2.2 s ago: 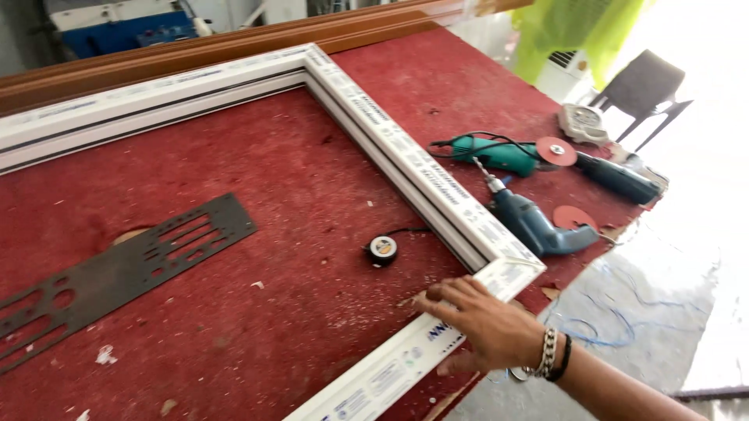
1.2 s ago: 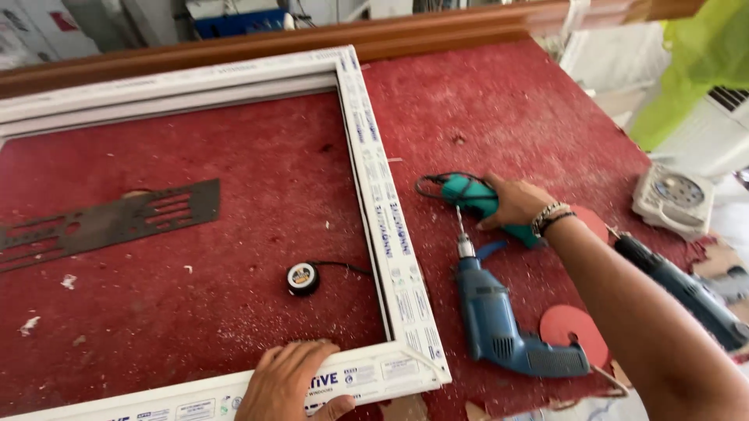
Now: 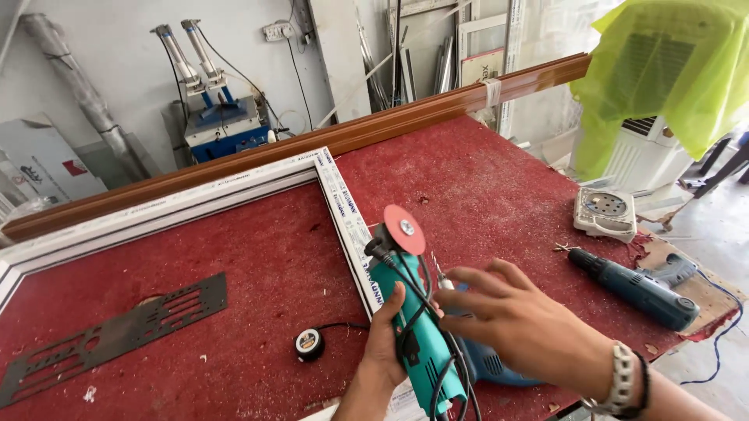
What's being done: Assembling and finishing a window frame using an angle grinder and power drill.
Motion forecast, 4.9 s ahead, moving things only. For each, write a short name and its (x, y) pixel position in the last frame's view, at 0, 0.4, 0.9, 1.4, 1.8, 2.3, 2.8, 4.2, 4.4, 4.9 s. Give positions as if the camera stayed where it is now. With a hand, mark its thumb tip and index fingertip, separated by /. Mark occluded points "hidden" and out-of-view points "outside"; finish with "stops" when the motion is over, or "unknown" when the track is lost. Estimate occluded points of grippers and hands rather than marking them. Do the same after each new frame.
teal angle grinder: (410, 316) (417, 323) (416, 323) (426, 332) (439, 346) (436, 349) (410, 328) (402, 313) (406, 314) (406, 318)
metal grinder lock nut: (406, 228) (409, 233) (367, 231) (346, 235) (343, 246) (334, 247) (332, 251) (320, 233) stops
left hand: (391, 285)/(432, 297) (410, 289)/(422, 294) (372, 285)/(409, 295) (357, 295)/(395, 298) (351, 302)/(385, 297) (347, 302)/(384, 302) (347, 299)/(380, 289) (329, 275)/(359, 263) stops
right hand: (475, 336)/(435, 318) (438, 316)/(438, 310) (504, 269)/(489, 273) unknown

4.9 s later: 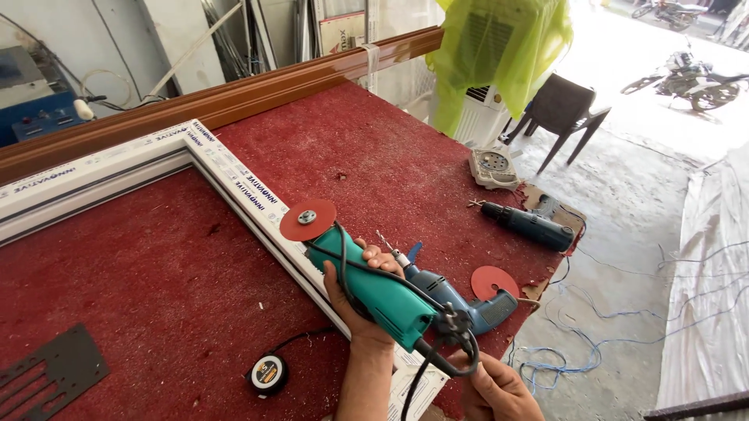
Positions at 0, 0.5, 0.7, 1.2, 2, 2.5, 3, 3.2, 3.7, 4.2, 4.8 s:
teal angle grinder: (367, 287) (369, 287) (365, 285) (365, 285) (363, 271) (347, 288) (388, 285) (395, 287) (418, 275) stops
spare red sanding disc: (495, 285) (495, 285) (495, 285) (495, 285) (495, 285) (505, 281) (491, 285) (503, 286) (502, 276) (489, 208) (402, 206)
metal grinder lock nut: (307, 216) (308, 216) (307, 216) (303, 216) (301, 210) (290, 214) (343, 197) (357, 198) (400, 199) (399, 204) hidden
left hand: (324, 264)/(358, 241) (328, 264)/(360, 243) (325, 264)/(359, 243) (323, 263)/(355, 241) (319, 252)/(352, 233) (303, 270)/(339, 242) (350, 260)/(385, 240) (360, 264)/(399, 244) (393, 261)/(435, 251) (389, 265)/(435, 254) (391, 269)/(436, 256)
right hand: (478, 368)/(454, 364) (467, 380)/(454, 368) (458, 375)/(448, 356) (470, 376)/(446, 347) (481, 329)/(473, 316) (508, 273)/(511, 247) (488, 297)/(492, 257) (489, 287)/(501, 250) (494, 282)/(500, 249) (507, 196)/(502, 191) (427, 182)/(423, 184)

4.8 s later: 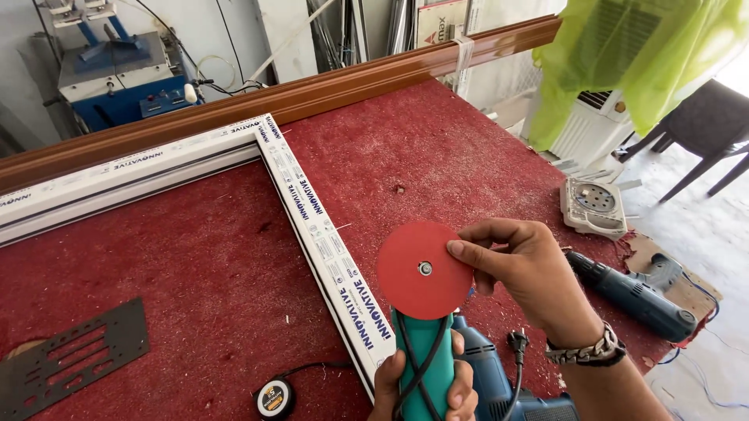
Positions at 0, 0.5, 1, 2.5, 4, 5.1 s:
teal angle grinder: (424, 357) (424, 358) (424, 361) (432, 383) (423, 398) (428, 396)
spare red sanding disc: (425, 269) (428, 269) (432, 267) (473, 306) stops
left hand: (396, 345)/(458, 340) (395, 344)/(459, 340) (395, 344)/(458, 340) (384, 331)/(441, 322) (368, 327)/(442, 350) (373, 336)/(451, 345)
right hand: (457, 250)/(455, 247) (457, 251)/(457, 254) (473, 249)/(469, 248) (474, 365)/(451, 282) (574, 367)/(549, 377) (425, 341)/(421, 269)

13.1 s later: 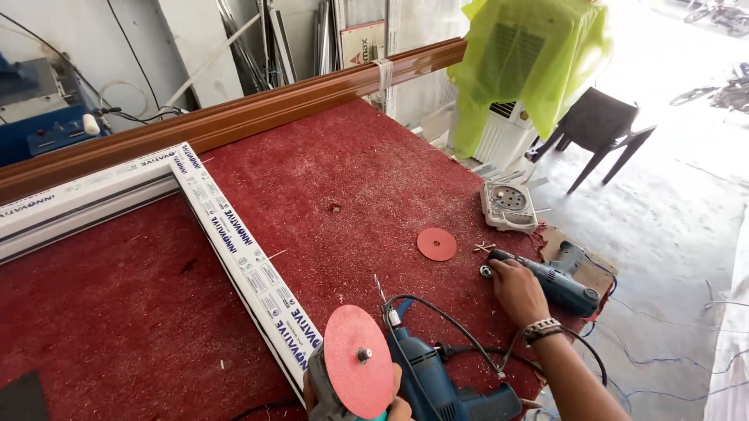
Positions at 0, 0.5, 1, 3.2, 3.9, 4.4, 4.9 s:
metal grinder lock nut: (486, 271) (475, 285) (471, 287) hidden (373, 363) (381, 361) (383, 357)
right hand: (495, 270)/(491, 262) (475, 283)/(481, 277) (461, 291)/(461, 279) (364, 355)/(382, 347) (385, 386)/(373, 350) (395, 356)/(394, 343) (399, 371)/(406, 358)

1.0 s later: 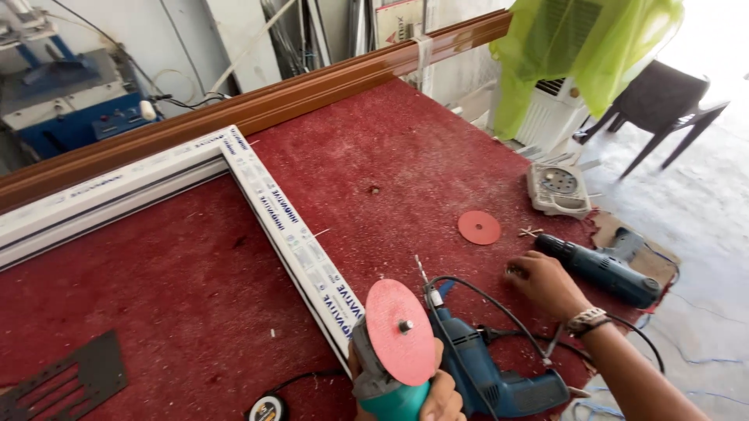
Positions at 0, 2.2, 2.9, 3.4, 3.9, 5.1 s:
metal grinder lock nut: (515, 271) hidden (420, 329) (426, 330) (426, 328) hidden
right hand: (504, 275)/(505, 263) (411, 321)/(428, 315) (431, 352)/(420, 317) (440, 325)/(439, 313) (443, 340)/(451, 329) (461, 354)/(450, 336)

